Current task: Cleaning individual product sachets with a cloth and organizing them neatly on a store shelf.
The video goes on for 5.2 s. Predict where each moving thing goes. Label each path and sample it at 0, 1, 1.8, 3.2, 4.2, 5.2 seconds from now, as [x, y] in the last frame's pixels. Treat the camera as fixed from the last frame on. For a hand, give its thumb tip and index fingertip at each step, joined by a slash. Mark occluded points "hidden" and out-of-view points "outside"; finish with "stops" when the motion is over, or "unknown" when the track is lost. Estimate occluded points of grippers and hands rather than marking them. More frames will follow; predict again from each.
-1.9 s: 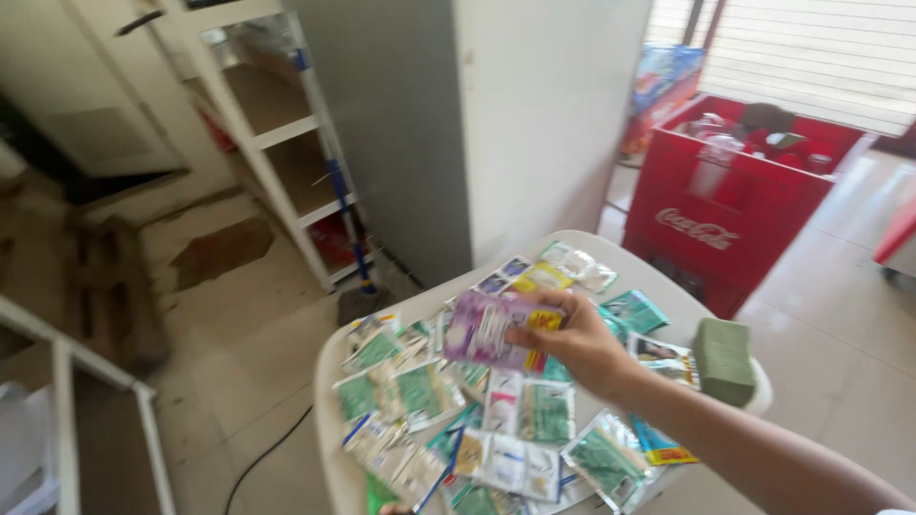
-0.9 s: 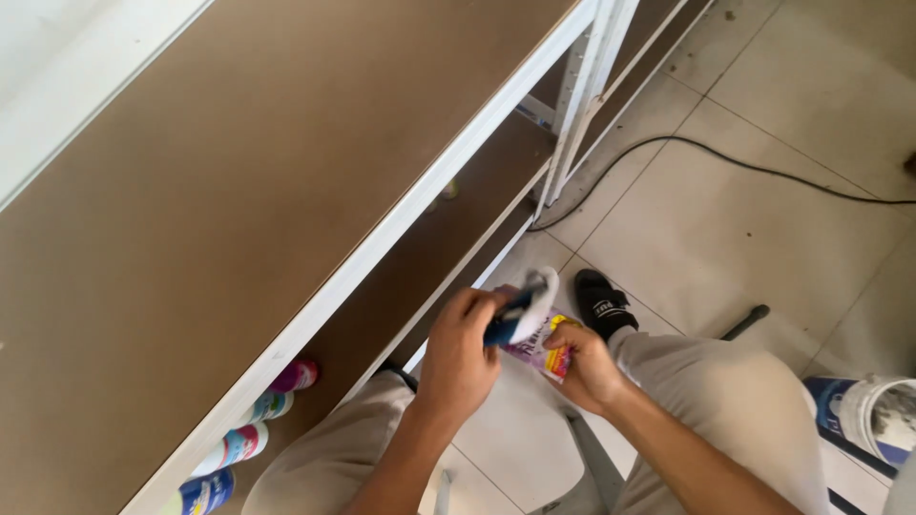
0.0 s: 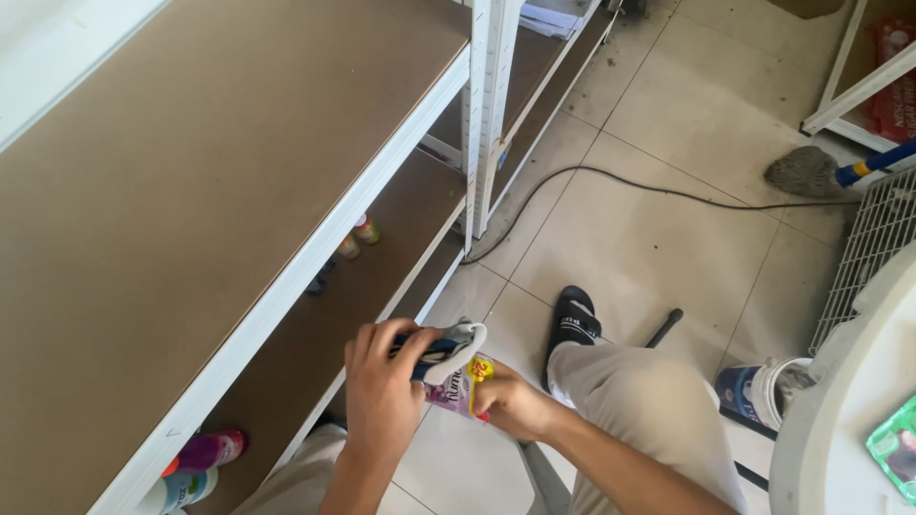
purple Downy sachet: [455, 388] [465, 324] [490, 361] [505, 351] [491, 354] [495, 396]
blue, gray and white cloth: [445, 353] [498, 349] [487, 331] [482, 347] [449, 317] [512, 357]
left hand: [417, 377]/[442, 339] [487, 367]/[488, 337] [466, 358]/[477, 325] [453, 366]/[468, 341] [444, 346]/[440, 319] [474, 362]/[491, 341]
right hand: [482, 402]/[446, 373] [495, 324]/[459, 299] [518, 305]/[467, 314] [525, 319]/[484, 319] [513, 338]/[477, 326] [496, 398]/[487, 383]

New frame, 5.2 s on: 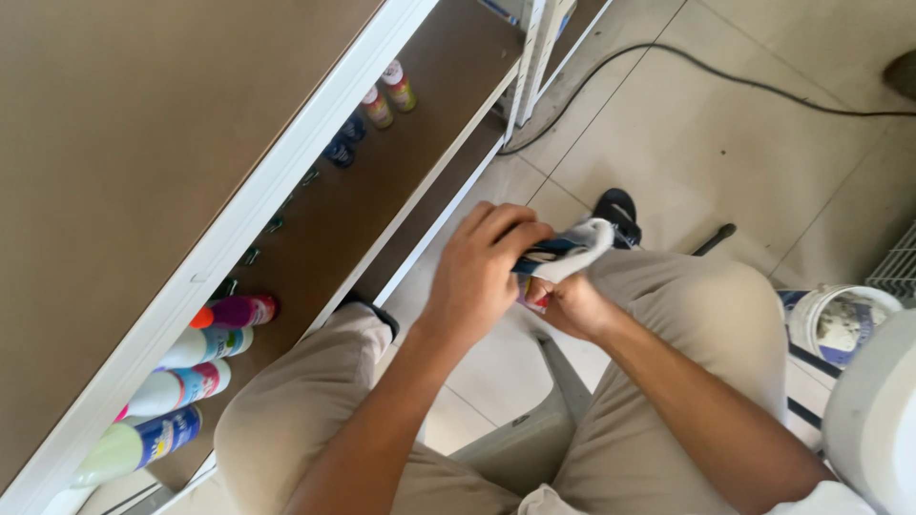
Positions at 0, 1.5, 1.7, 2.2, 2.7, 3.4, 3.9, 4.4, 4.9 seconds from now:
purple Downy sachet: [534, 293] [516, 199] [519, 197] [547, 241] [535, 234] [515, 201] [519, 193] [535, 229] [549, 219]
blue, gray and white cloth: [567, 252] [563, 211] [556, 205] [555, 213] [497, 172] [563, 216] [554, 209] [487, 174] [485, 215]
left hand: [522, 254]/[547, 231] [540, 234]/[552, 213] [531, 218]/[539, 204] [518, 233]/[532, 206] [475, 202]/[490, 173] [539, 240]/[555, 213] [527, 221]/[541, 204] [474, 201]/[472, 177] [492, 219]/[484, 199]
right hand: [534, 295]/[527, 279] [577, 206]/[528, 209] [570, 206]/[526, 224] [565, 216]/[539, 213] [560, 208]/[522, 204] [611, 183]/[536, 193] [572, 194]/[524, 212] [562, 208]/[532, 208] [568, 190]/[537, 189]

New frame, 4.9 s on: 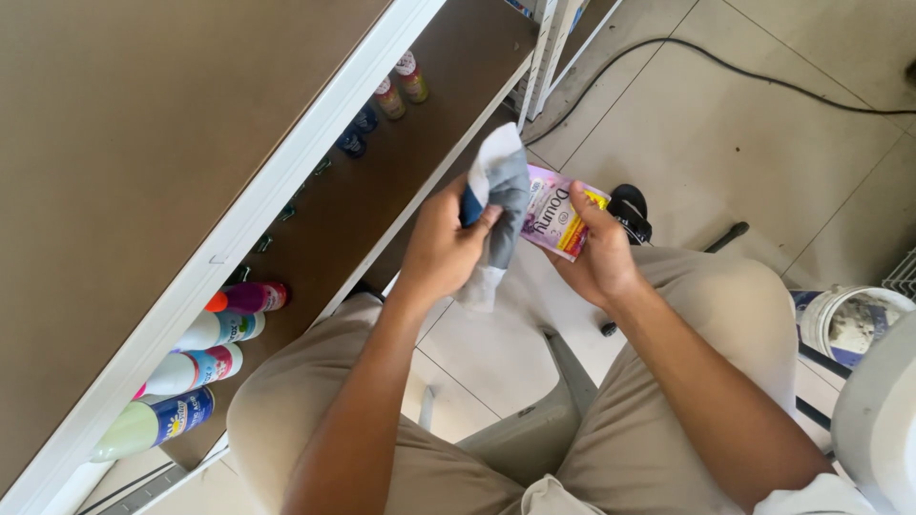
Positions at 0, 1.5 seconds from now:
blue, gray and white cloth: [495, 207] [565, 203]
left hand: [502, 211]/[495, 192] [532, 234]/[551, 202]

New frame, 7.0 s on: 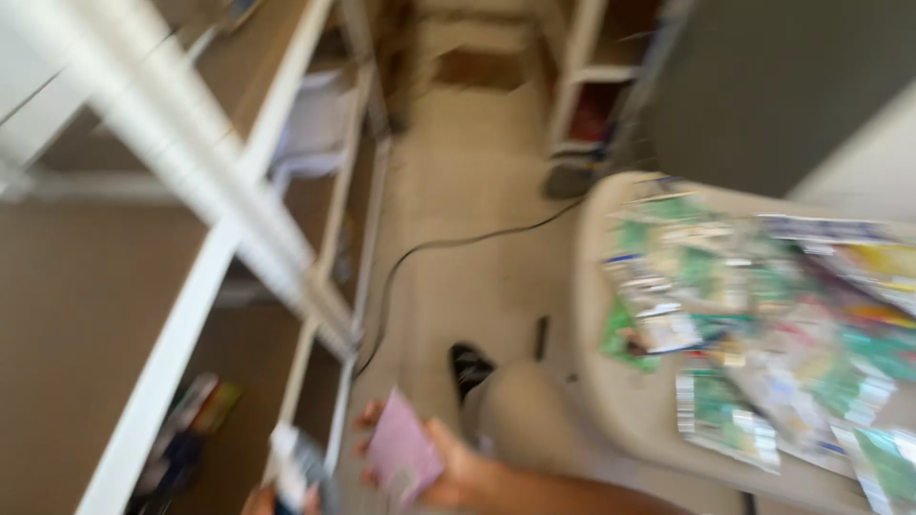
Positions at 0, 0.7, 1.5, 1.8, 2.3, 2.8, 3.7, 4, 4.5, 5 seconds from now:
purple Downy sachet: [402, 451] [355, 452] hidden hidden hidden [333, 434] [335, 433] [347, 427] [367, 416] [360, 420]
blue, gray and white cloth: [303, 472] [338, 489] [338, 477] [325, 473] [345, 473] [373, 471] [380, 464] [339, 450] [375, 474] [391, 465]
left hand: [313, 491]/[287, 483] [337, 472]/[321, 469] [333, 457]/[312, 452] [317, 457]/[295, 454] [340, 457]/[326, 459] [374, 454]/[360, 452] [379, 462]/[365, 442] [333, 447]/[315, 434] outside/[364, 472] [361, 475]/[378, 455]
right hand: [422, 428]/[374, 409] [329, 408]/[303, 445] [333, 414]/[316, 457] [342, 436]/[330, 472] [353, 423]/[333, 459] [355, 405]/[329, 391] [354, 401]/[326, 391] [347, 428]/[329, 467] [384, 359]/[332, 378] [398, 361]/[335, 376]

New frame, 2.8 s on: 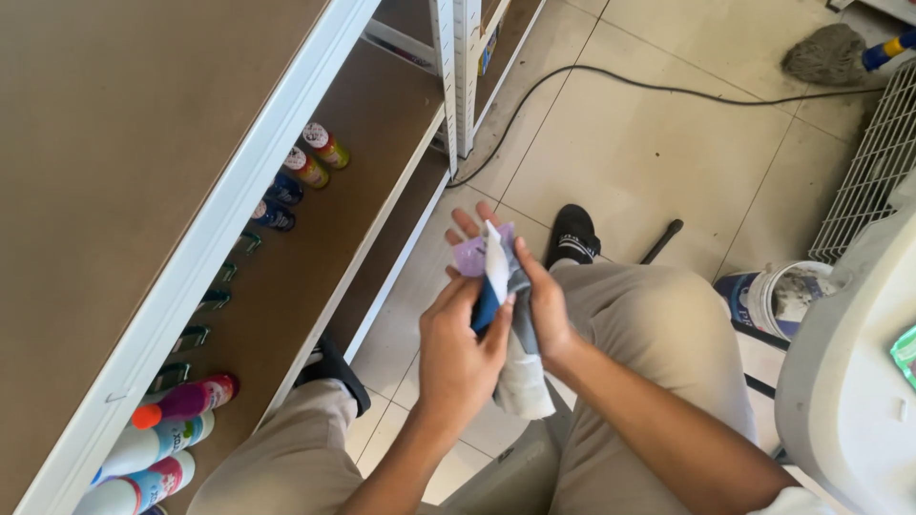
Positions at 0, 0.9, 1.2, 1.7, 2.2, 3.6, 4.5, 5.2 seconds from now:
purple Downy sachet: [475, 253] [477, 253] [492, 253] [518, 253] [508, 252] [502, 320] [516, 276] [489, 247]
blue, gray and white cloth: [510, 315] [516, 310] [475, 273] [509, 319] [536, 322] [481, 269] [466, 274] [531, 298]
left hand: [518, 300]/[501, 288] [515, 307]/[508, 280] [471, 266]/[455, 244] [467, 344]/[501, 312] [496, 313]/[527, 305] [437, 275]/[466, 260] [465, 286]/[449, 252] [521, 315]/[513, 275]
right hand: [516, 236]/[484, 203] [517, 232]/[479, 202] [492, 255]/[458, 284] [571, 199]/[493, 190] [587, 209]/[496, 189] [512, 314]/[472, 279] [543, 294]/[482, 201] [565, 226]/[487, 193]

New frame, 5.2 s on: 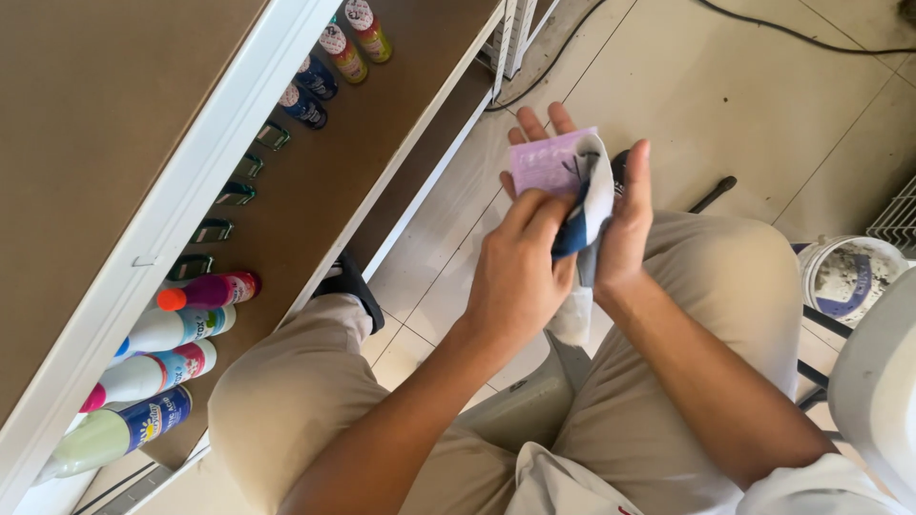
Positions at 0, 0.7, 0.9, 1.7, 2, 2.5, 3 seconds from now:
purple Downy sachet: [548, 166] [553, 229] [569, 197] [563, 151] [554, 192] [543, 162] [548, 194]
blue, gray and white cloth: [585, 229] [496, 169] [450, 163] [541, 246] [507, 225] [536, 246] [523, 225]
left hand: [569, 247]/[571, 200] [486, 173]/[485, 140] [466, 154]/[466, 166] [540, 243]/[537, 240] [516, 205]/[498, 194] [547, 229]/[525, 216] [527, 237]/[520, 204]
right hand: [648, 147]/[552, 104] [574, 227]/[522, 190] [602, 202]/[554, 102] [585, 167]/[517, 145] [601, 146]/[529, 142] [566, 180]/[513, 162] [559, 194]/[519, 198]

